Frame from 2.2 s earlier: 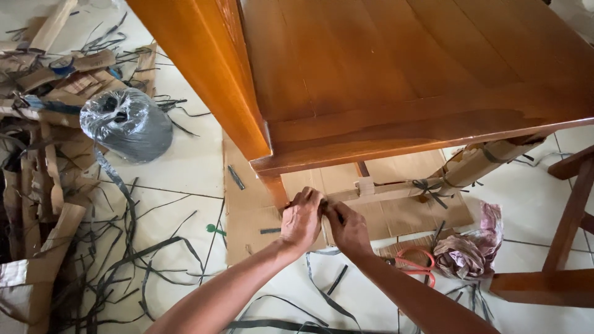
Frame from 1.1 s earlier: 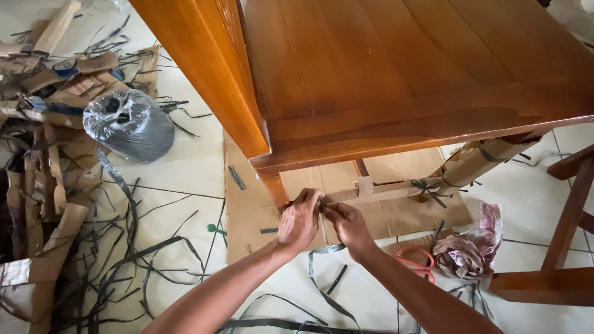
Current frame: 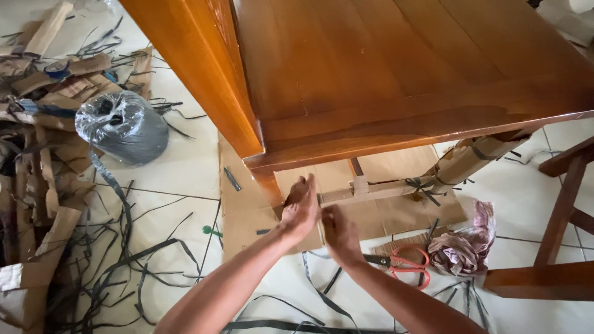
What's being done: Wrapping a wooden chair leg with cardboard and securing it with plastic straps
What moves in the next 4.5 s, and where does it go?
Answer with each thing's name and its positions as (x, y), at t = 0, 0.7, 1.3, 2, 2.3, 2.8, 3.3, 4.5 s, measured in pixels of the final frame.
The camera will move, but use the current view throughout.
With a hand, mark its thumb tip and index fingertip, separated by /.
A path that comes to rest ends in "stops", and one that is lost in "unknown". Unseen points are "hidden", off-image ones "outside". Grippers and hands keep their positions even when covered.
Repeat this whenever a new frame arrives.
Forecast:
dark plastic tying strap: (320, 210) (320, 210) (319, 208) (319, 194) (317, 192) (320, 195) (317, 196) (314, 199)
left hand: (316, 189)/(312, 187) (321, 175)/(318, 172) (323, 174)/(315, 165) (314, 186)/(317, 191) (316, 188)/(319, 191) (314, 202)/(317, 195) (316, 199)/(315, 198) (313, 197)/(313, 196)
right hand: (321, 217)/(318, 216) (324, 223)/(323, 223) (323, 207)/(319, 209) (320, 195)/(318, 193) (317, 203)/(316, 197) (318, 198)/(317, 202) (316, 196)/(320, 195) (320, 202)/(316, 200)

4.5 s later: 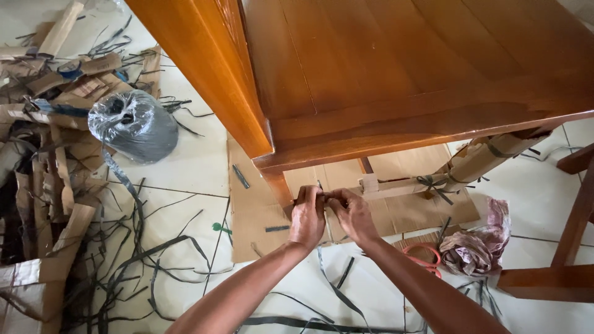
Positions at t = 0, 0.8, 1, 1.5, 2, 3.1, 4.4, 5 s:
red-handled scissors: (420, 259) (420, 259) (420, 259) (420, 259) (420, 259) (394, 259) (360, 250) (344, 238)
dark plastic tying strap: (324, 198) (326, 197) (329, 196) (328, 198) (333, 215) (316, 215) (312, 217) (309, 217)
left hand: (323, 196)/(323, 195) (322, 197)/(323, 195) (325, 201)/(327, 196) (322, 199)/(324, 198) (318, 206)/(325, 190) (314, 219)/(316, 219) stops
right hand: (330, 201)/(326, 199) (331, 203)/(327, 200) (332, 201)/(329, 199) (326, 203)/(326, 202) (337, 226)/(335, 228) (398, 261)/(395, 251) (359, 248)/(346, 246) (342, 239)/(334, 237)

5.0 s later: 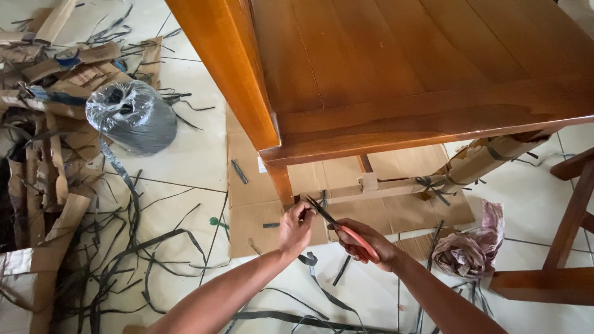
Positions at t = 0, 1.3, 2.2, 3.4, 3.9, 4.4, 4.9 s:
red-handled scissors: (345, 232) (356, 244) (421, 247) stops
dark plastic tying strap: (309, 212) (340, 242) (394, 222) (382, 199) (386, 199) (393, 200) (390, 207)
left hand: (313, 212)/(315, 213) (343, 246)/(342, 243) (390, 196)/(397, 168) (390, 178)/(385, 166) (398, 179)/(399, 179) (402, 184)/(399, 186) (392, 212)/(397, 216)
right hand: (342, 233)/(334, 232) (362, 252)/(360, 242) (401, 225)/(400, 231) (384, 198)/(383, 196) (388, 200)/(383, 198) (397, 201)/(388, 202) (395, 214)/(387, 215)

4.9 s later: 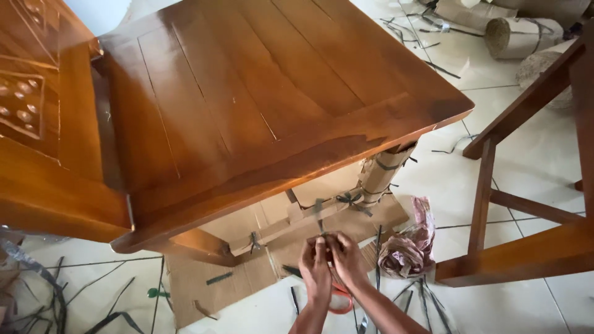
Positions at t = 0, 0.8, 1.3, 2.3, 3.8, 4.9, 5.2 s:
dark plastic tying strap: (321, 232) (323, 245) (323, 236) (320, 237) (314, 227) stops
left hand: (320, 239)/(327, 240) (317, 228)/(319, 222) (317, 221)/(318, 221) (318, 229)/(326, 233) (316, 237)/(327, 242) (322, 243)/(331, 252) (323, 244)/(332, 254)
right hand: (328, 237)/(323, 238) (325, 226)/(326, 219) (306, 198)/(316, 211) (327, 301)/(323, 309) (337, 286)/(339, 284) (335, 242)/(333, 235) (324, 233)/(325, 229)

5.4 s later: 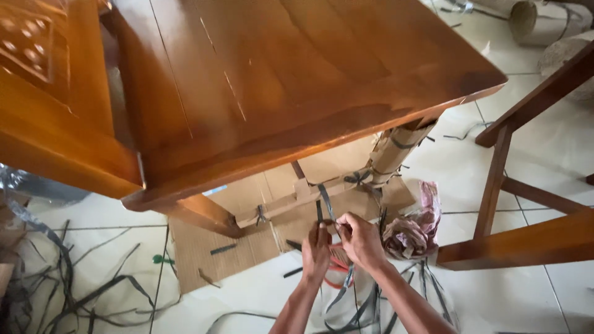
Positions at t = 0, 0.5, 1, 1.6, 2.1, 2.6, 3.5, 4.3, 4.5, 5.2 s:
dark plastic tying strap: (328, 213) (327, 215) (325, 210) (329, 212) (326, 206) (329, 203) stops
left hand: (321, 225)/(334, 225) (328, 222)/(339, 233) (327, 222)/(335, 227) (327, 213)/(336, 220) (329, 218)/(335, 220) (332, 220)/(334, 211) (324, 204)/(325, 204) (326, 212)/(332, 202) (329, 212)/(331, 209) (328, 211)/(330, 209)
right hand: (339, 230)/(340, 225) (346, 246)/(347, 242) (331, 208)/(332, 205) (340, 238)/(340, 239) (330, 207)/(333, 206) (339, 194)/(337, 199) (335, 205)/(330, 210) (330, 206)/(328, 212) (334, 207)/(332, 214) (334, 203)/(333, 215)

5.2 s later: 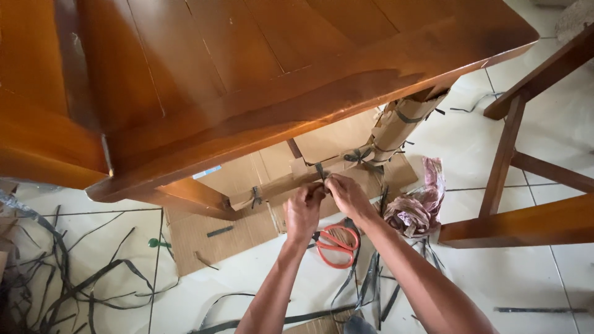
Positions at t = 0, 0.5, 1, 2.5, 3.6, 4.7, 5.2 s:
dark plastic tying strap: (322, 179) (319, 171) (314, 167) (319, 176) (324, 168) stops
left hand: (321, 189)/(323, 187) (311, 170)/(311, 173) (303, 155)/(298, 156) (310, 151)/(309, 157) (316, 168)/(322, 162) (320, 169)/(320, 165) (320, 166)/(323, 164)
right hand: (328, 180)/(327, 193) (327, 175)/(327, 179) (324, 183)/(320, 179) (329, 193)/(321, 183) (319, 165)/(322, 167) (326, 172)/(326, 173) (324, 171)/(325, 174)

